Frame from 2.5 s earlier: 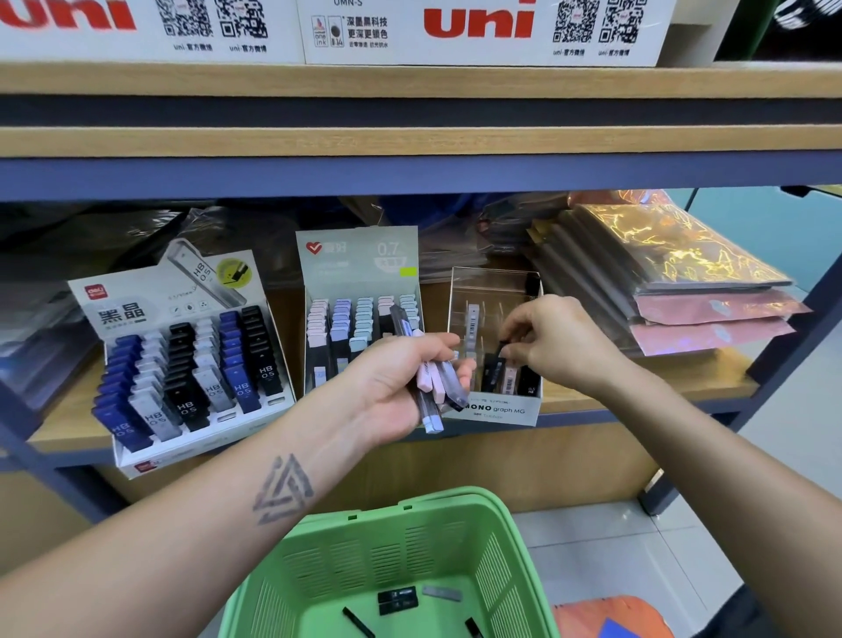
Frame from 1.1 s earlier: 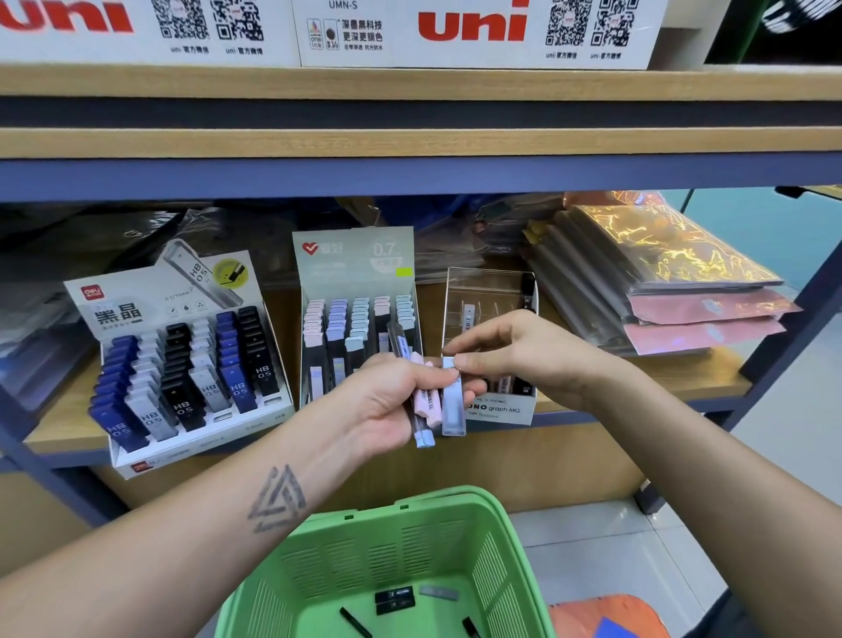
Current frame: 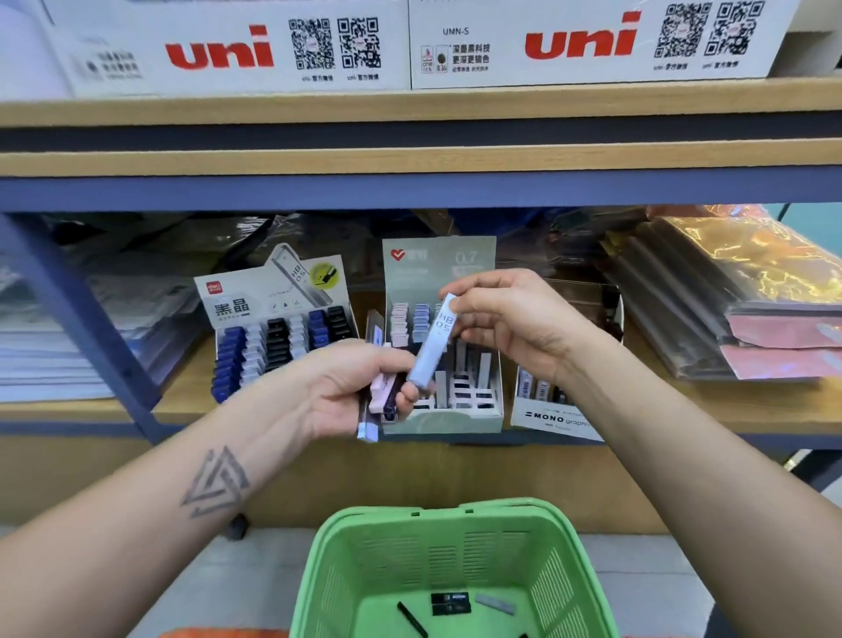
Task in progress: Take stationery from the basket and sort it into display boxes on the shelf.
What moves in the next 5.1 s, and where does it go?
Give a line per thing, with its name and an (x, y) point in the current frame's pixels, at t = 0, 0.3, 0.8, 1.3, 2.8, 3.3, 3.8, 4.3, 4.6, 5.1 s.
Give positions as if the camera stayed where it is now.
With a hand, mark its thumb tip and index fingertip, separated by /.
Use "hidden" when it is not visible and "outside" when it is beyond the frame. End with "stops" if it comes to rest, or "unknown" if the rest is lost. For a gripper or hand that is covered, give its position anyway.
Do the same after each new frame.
bunch of pastel lead cases: (379, 384) (282, 368) (243, 362) (235, 369) (415, 345) (511, 334) (548, 329) (547, 335) (536, 341) (516, 346)
silver HB lead case: (433, 342) (359, 331) (304, 356) (295, 380) (309, 385) stops
glossy black lead case: hidden hidden hidden hidden (452, 328) (606, 276) (613, 296) (610, 300) hidden hidden
left hand: (417, 376)/(425, 381) (309, 355)/(319, 357) (268, 337)/(275, 330) (256, 343)/(260, 336) (450, 328)/(473, 328) (549, 319)/(547, 313) (581, 312)/(583, 304) (571, 321)/(580, 309) (570, 319)/(582, 323) (548, 338)/(548, 330)
right hand: (451, 308)/(440, 300) (386, 297)/(374, 288) (317, 327)/(304, 322) (305, 356)/(292, 345) (472, 312)/(467, 299) (622, 258)/(625, 240) (623, 281)/(621, 269) (621, 287)/(605, 281) (567, 301)/(562, 305) (571, 298)/(560, 286)

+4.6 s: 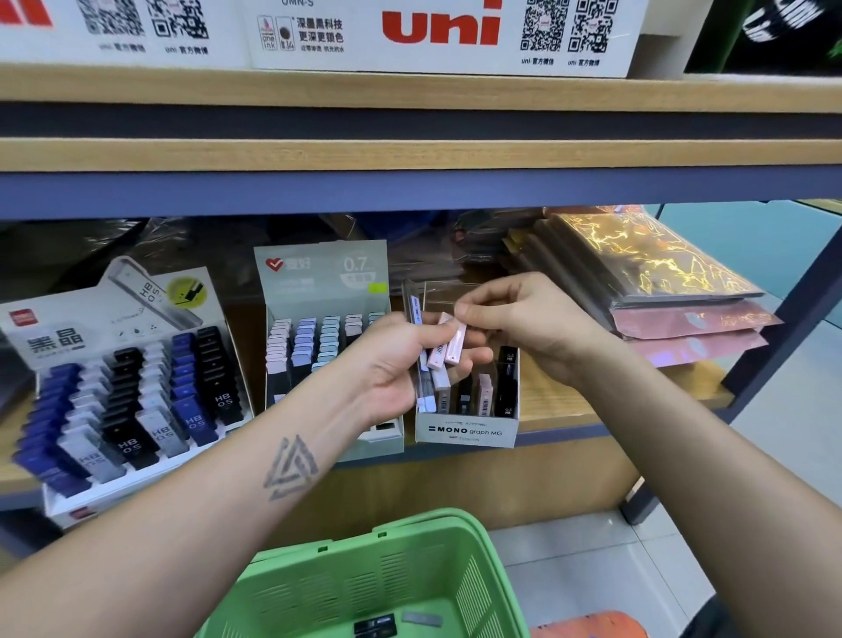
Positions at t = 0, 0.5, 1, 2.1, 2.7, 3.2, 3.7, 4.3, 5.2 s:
bunch of pastel lead cases: (429, 355) (409, 361) (398, 352) (422, 370) (417, 375) (407, 365) (414, 374) (418, 378) (428, 384)
pink lead case: (455, 341) (473, 324) (462, 319) (481, 349) hidden hidden hidden hidden hidden
pink lead case: hidden hidden hidden (437, 362) (444, 360) (448, 336) (490, 332) (484, 348) hidden
pale lavender lead case: hidden hidden hidden hidden hidden hidden (422, 374) (426, 378) (442, 383)
left hand: (462, 328)/(475, 332) (441, 351)/(441, 342) (437, 332)/(438, 324) (445, 352)/(444, 349) (453, 349)/(458, 358) (448, 344)/(446, 347) (443, 358)/(446, 354) (444, 363)/(449, 358) (451, 379)/(474, 364)
right hand: (460, 309)/(456, 312) (462, 306)/(452, 293) (472, 328)/(467, 308) (496, 331)/(487, 334) (457, 338)/(450, 331) (453, 341)/(448, 321) (499, 312)/(491, 301) (497, 325)/(483, 327) (447, 341)/(431, 336)

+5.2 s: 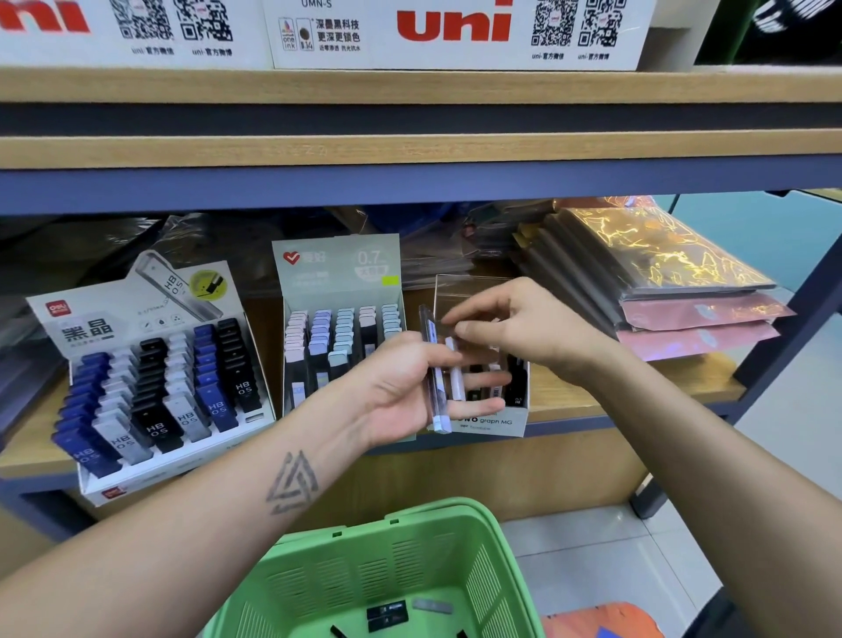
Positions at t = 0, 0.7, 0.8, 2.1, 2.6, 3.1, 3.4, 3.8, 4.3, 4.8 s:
pale lavender lead case: (455, 371) (451, 339) (446, 338) (456, 338) hidden hidden hidden hidden hidden hidden
long lead case with blue cap: hidden (399, 381) (396, 381) (393, 366) (397, 373) (338, 295) (371, 292) (387, 355) (326, 377) (314, 377)
left hand: (464, 367)/(486, 353) (447, 379)/(448, 376) (443, 379)/(444, 375) (406, 327)/(425, 345) (415, 334)/(445, 358) (340, 295)/(347, 277) (320, 309)/(319, 304) (298, 321)/(311, 310) (286, 340)/(300, 331) (271, 352)/(298, 333)
right hand: (460, 330)/(444, 325) (471, 329)/(455, 308) (465, 334)/(450, 309) (470, 320)/(462, 324) (426, 312)/(421, 309) (363, 343)/(360, 316) (403, 292)/(406, 273) (389, 304)/(385, 294) (341, 324)/(342, 317) (309, 332)/(310, 329)

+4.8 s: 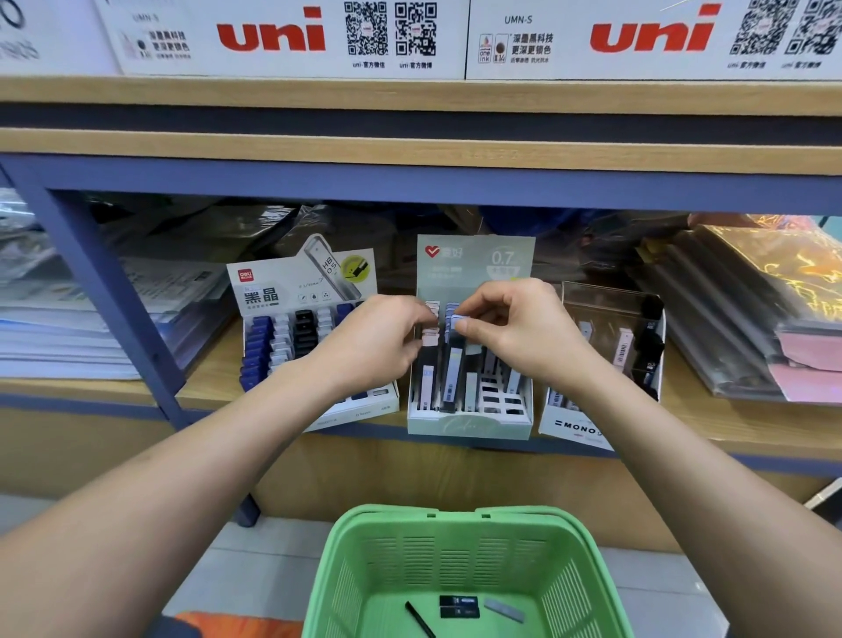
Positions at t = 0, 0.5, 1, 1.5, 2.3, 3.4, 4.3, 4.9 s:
left hand: (415, 335)/(436, 321) (411, 337)/(432, 324) (410, 336)/(434, 321) (409, 338)/(432, 321) (409, 339)/(425, 334) (405, 448)/(415, 443) outside outside
right hand: (454, 321)/(457, 319) (454, 326)/(454, 324) (451, 341)/(449, 337) (469, 334)/(451, 326) (458, 340)/(460, 341) (449, 447)/(446, 453) outside outside

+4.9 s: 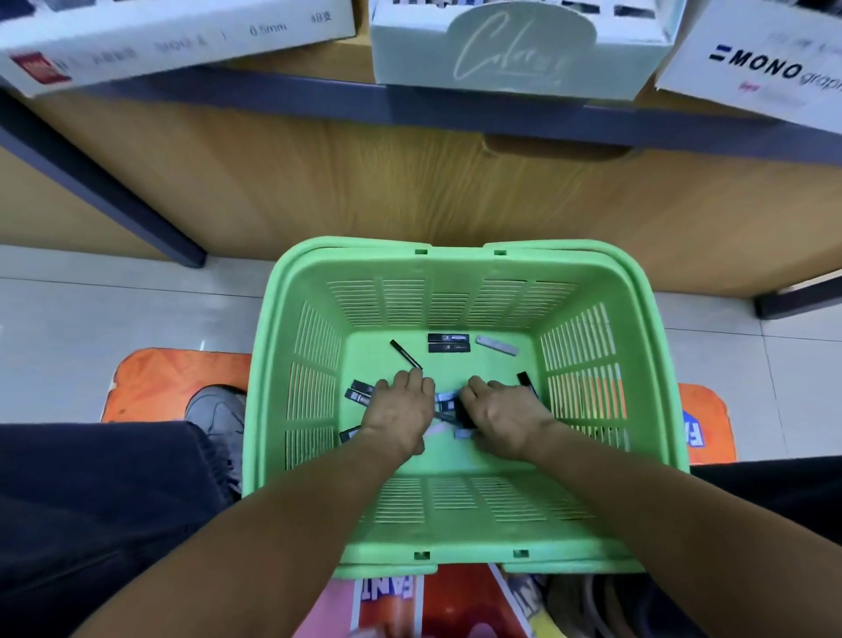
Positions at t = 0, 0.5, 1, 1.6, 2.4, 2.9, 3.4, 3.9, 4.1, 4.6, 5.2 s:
bunch of mostly black lead cases: hidden hidden hidden (425, 392) (421, 397) (410, 392) (406, 402) (416, 396) (419, 392) (432, 394) (426, 394)
glossy black lead case: (526, 383) (526, 383) (526, 383) (526, 383) (526, 383) (526, 383) (526, 383) (526, 383) (526, 383) (509, 382) (489, 381)
translucent white lead case: hidden hidden hidden hidden (530, 437) (530, 437) (530, 437) (530, 437) (521, 434) (500, 426) (479, 419)
left hand: (416, 437)/(417, 386) (422, 430)/(413, 382) (413, 415)/(412, 396) (427, 387)/(439, 380) (436, 358)/(446, 371) (424, 369)/(425, 363) (419, 384)/(421, 371) (437, 358)/(438, 373) (443, 365)/(437, 368) (452, 396)/(447, 381) (445, 397)/(442, 379)
right hand: (478, 430)/(473, 401) (473, 431)/(464, 390) (479, 410)/(474, 393) (446, 404)/(455, 394) (430, 396)/(428, 356) (456, 401)/(470, 380) (441, 435)/(438, 425) (435, 392)/(452, 397) (433, 390)/(437, 392) (537, 391)/(524, 353) (493, 404)/(492, 397)

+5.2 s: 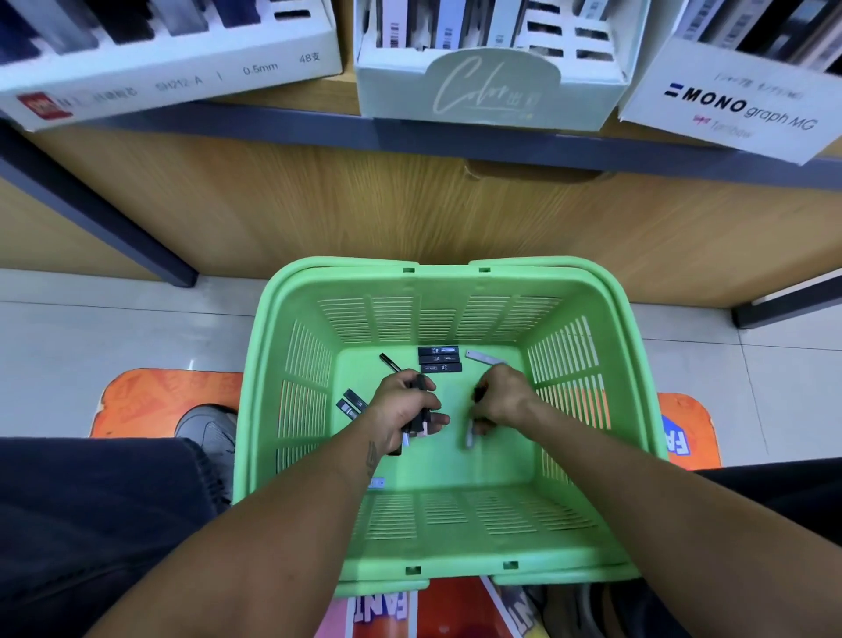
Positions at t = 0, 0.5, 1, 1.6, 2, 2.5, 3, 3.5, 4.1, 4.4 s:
bunch of mostly black lead cases: (417, 408) (425, 342) (526, 124) outside outside outside outside outside outside outside
glossy black lead case: (479, 393) (498, 322) (803, 78) outside hidden hidden hidden outside outside outside
translucent white lead case: (470, 431) (482, 356) hidden hidden hidden hidden hidden hidden hidden hidden
left hand: (436, 410)/(433, 392) (466, 342)/(466, 311) (642, 117)/(657, 55) outside outside unknown
right hand: (484, 416)/(483, 409) (492, 329)/(486, 303) (706, 125)/(666, 97) outside outside outside unknown

